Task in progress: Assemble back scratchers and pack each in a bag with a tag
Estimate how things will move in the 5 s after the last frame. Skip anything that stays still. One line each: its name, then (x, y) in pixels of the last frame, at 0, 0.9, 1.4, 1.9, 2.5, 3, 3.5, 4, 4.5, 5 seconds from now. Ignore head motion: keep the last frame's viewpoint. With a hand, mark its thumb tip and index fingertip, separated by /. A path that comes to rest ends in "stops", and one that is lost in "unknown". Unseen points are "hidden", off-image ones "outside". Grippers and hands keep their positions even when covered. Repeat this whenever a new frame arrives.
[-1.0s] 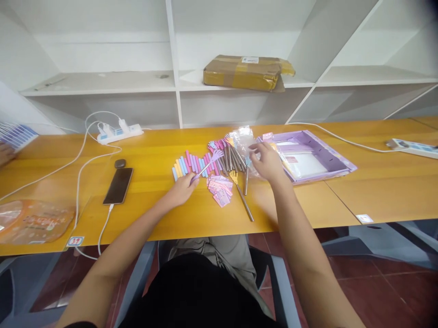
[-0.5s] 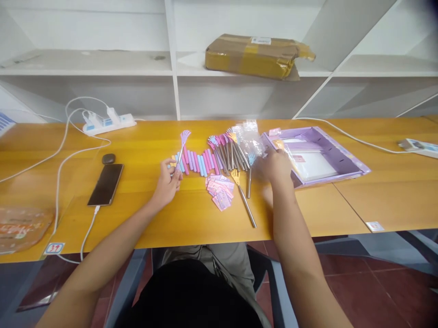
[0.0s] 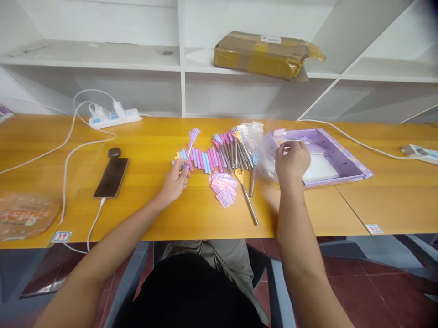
purple hand-shaped back scratcher: (189, 151) (193, 165) (234, 147) (213, 170) (213, 168) (212, 170) (204, 176) (191, 161) (178, 169) (171, 162)
long clear plastic bag: (270, 155) (191, 178) (166, 159) (152, 157) (134, 154) (138, 154) (163, 159) (145, 155) (171, 165) (166, 159)
left hand: (188, 168)/(189, 168) (184, 166)/(197, 187) (162, 153)/(184, 162) unknown
right hand: (284, 145)/(280, 144) (197, 167)/(195, 167) (234, 142)/(225, 142) (211, 171)/(206, 174) (210, 168)/(214, 177) (210, 171)/(211, 178) (203, 177)/(198, 165) (215, 168)/(207, 167) (204, 188)/(198, 164) (200, 181)/(201, 174)

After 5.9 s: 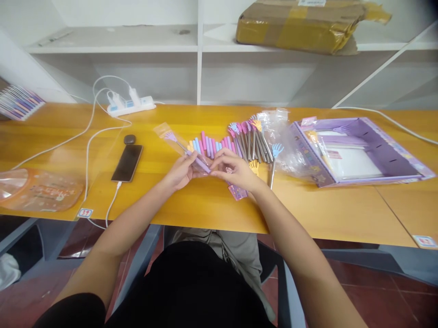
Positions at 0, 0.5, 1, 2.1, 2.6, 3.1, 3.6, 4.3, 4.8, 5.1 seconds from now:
purple hand-shaped back scratcher: (188, 153) (194, 156) (185, 149) (193, 148) (193, 148) (196, 174) (198, 197) (201, 225) (202, 234) (203, 233)
long clear plastic bag: (185, 150) (192, 155) (181, 147) (189, 142) (189, 144) (193, 167) (197, 192) (203, 217) (204, 223) (205, 223)
pink paper tag: hidden hidden hidden hidden hidden hidden (235, 171) (234, 158) (215, 166) (219, 161)
left hand: (200, 148)/(203, 159) (199, 149)/(206, 159) (194, 145)/(199, 154) (216, 180)/(211, 170) (216, 182)/(212, 170) (184, 142)/(188, 148) (196, 151)/(194, 159) (213, 166)/(208, 178) (211, 163)/(211, 176) (202, 210)/(219, 185)
right hand: (211, 176)/(211, 171) (216, 179)/(216, 181) (211, 173)/(216, 169) (208, 171)/(213, 164) (209, 173)/(221, 179) (207, 208)/(213, 209) (231, 172)/(240, 169) (229, 158)/(239, 158) (216, 165)/(224, 158) (220, 161)/(228, 156)

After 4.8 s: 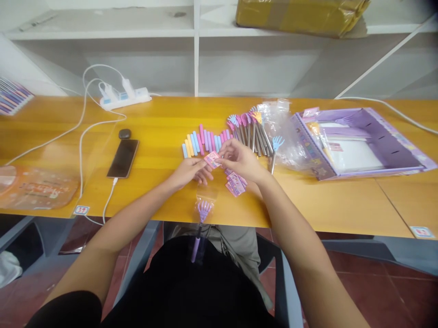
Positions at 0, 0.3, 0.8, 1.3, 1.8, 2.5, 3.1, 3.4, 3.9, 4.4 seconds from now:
pink paper tag: (213, 160) (217, 155) (217, 155) (214, 176) (216, 171) (214, 178) (211, 188) (211, 192) (212, 191) (214, 192)
left hand: (209, 157)/(209, 171) (200, 206)/(217, 179) (214, 190)/(218, 187) (214, 178)/(214, 176) (213, 175)/(211, 172) (213, 175)/(210, 172) (212, 175)/(210, 172) (213, 176)/(211, 172) (213, 194)/(217, 182) (213, 205)/(215, 201)
right hand: (214, 159)/(222, 152) (218, 155)/(226, 149) (217, 156)/(225, 150) (218, 179)/(221, 170) (219, 176)/(223, 168) (218, 183)/(219, 173) (220, 180)/(218, 183) (214, 182)/(212, 185) (216, 183)/(215, 175) (214, 192)/(216, 183)

